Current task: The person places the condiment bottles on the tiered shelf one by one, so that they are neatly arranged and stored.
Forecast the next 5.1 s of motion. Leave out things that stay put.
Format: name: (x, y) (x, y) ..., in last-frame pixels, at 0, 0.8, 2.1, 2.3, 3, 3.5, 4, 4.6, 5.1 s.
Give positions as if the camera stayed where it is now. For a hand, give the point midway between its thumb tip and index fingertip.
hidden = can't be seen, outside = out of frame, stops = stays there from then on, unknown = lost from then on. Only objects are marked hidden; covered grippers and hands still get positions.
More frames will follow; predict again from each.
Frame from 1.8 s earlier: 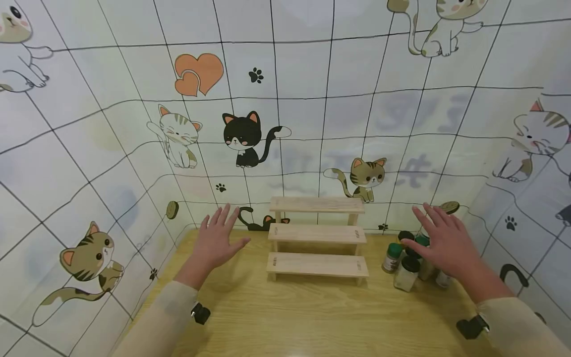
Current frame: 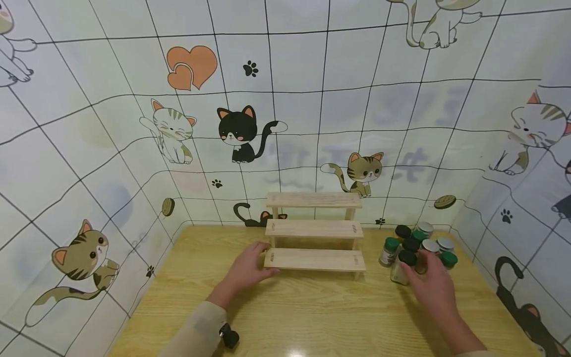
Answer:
black-capped bottle of white seasoning: (402, 267) (403, 268) (390, 252) (387, 245) (369, 221) (358, 208) (336, 197) (315, 185) (295, 183)
right hand: (413, 259) (410, 260) (396, 241) (390, 233) (373, 209) (362, 194) (338, 183) (316, 172) (296, 170)

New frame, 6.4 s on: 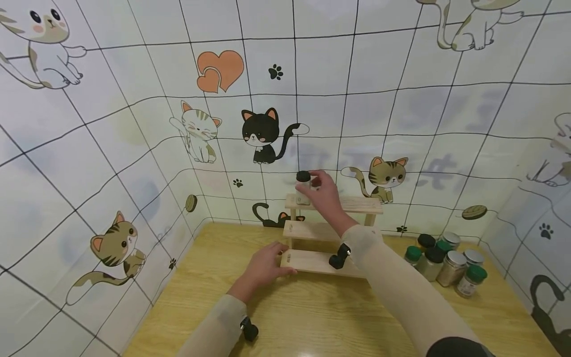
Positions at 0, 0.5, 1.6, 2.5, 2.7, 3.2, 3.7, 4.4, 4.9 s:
small green-capped spice bottle: (471, 281) (471, 281) (471, 281) (471, 281) (471, 281) (471, 281) (472, 280) (476, 280) (472, 258)
right hand: (306, 180) (325, 194) (398, 240) (469, 270) (480, 273) (489, 275) (480, 275) (483, 275) (475, 253)

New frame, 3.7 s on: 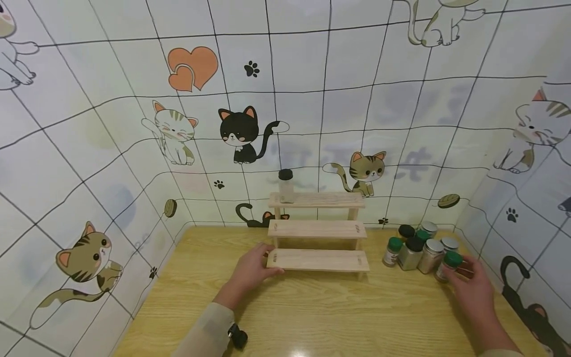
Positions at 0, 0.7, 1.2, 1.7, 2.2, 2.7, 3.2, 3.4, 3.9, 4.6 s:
small green-capped spice bottle: (449, 267) (452, 266) (447, 245) (422, 231) (394, 216) (366, 200) (343, 189) (336, 187) (323, 184) (318, 186)
right hand: (456, 261) (458, 261) (451, 241) (425, 227) (396, 212) (368, 196) (345, 185) (337, 183) (325, 178) (319, 182)

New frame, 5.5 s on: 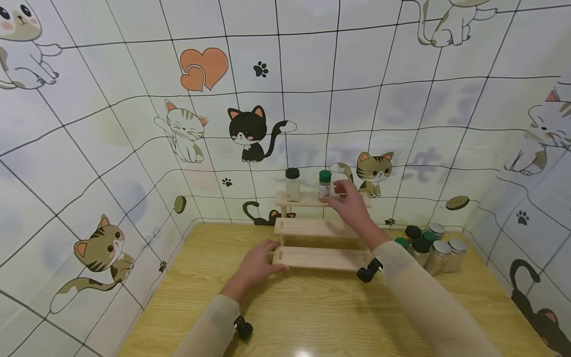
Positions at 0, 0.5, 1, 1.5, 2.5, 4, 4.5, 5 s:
black-capped bottle of gray-green spice: (419, 252) (419, 252) (419, 252) (419, 252) (419, 254) (426, 243) (418, 230) (393, 206)
right hand: (333, 191) (360, 209) (397, 225) (420, 233) (420, 243) (428, 231) (420, 216) (396, 193)

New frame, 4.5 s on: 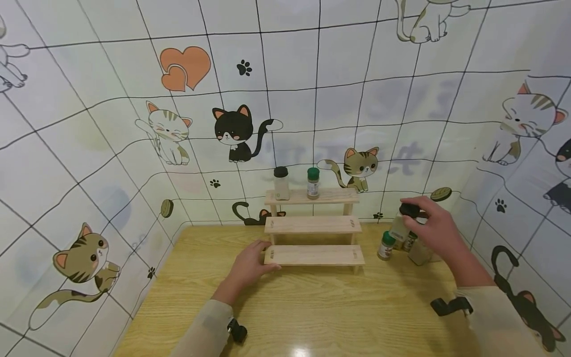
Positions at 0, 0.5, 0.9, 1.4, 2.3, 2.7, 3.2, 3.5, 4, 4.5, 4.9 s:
black-capped bottle of gray-green spice: (403, 223) (379, 200) (362, 190) (345, 184) (339, 183) stops
right hand: (406, 209) (382, 188) (363, 179) (348, 171) (340, 171) (342, 171) (370, 188) (384, 204) (392, 222) (394, 233) (395, 237)

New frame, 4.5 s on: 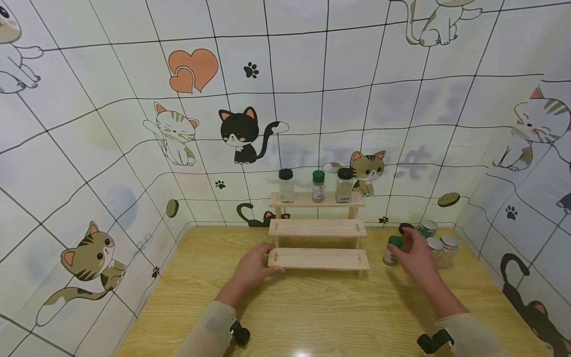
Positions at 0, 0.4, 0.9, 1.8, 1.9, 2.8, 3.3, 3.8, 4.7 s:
small green-capped spice bottle: (392, 250) (392, 250) (392, 251) (383, 226) (377, 222) (312, 208) (298, 209) (286, 214) (285, 215)
right hand: (400, 237) (401, 242) (397, 242) (386, 218) (379, 214) (313, 201) (298, 203) (286, 208) (289, 213)

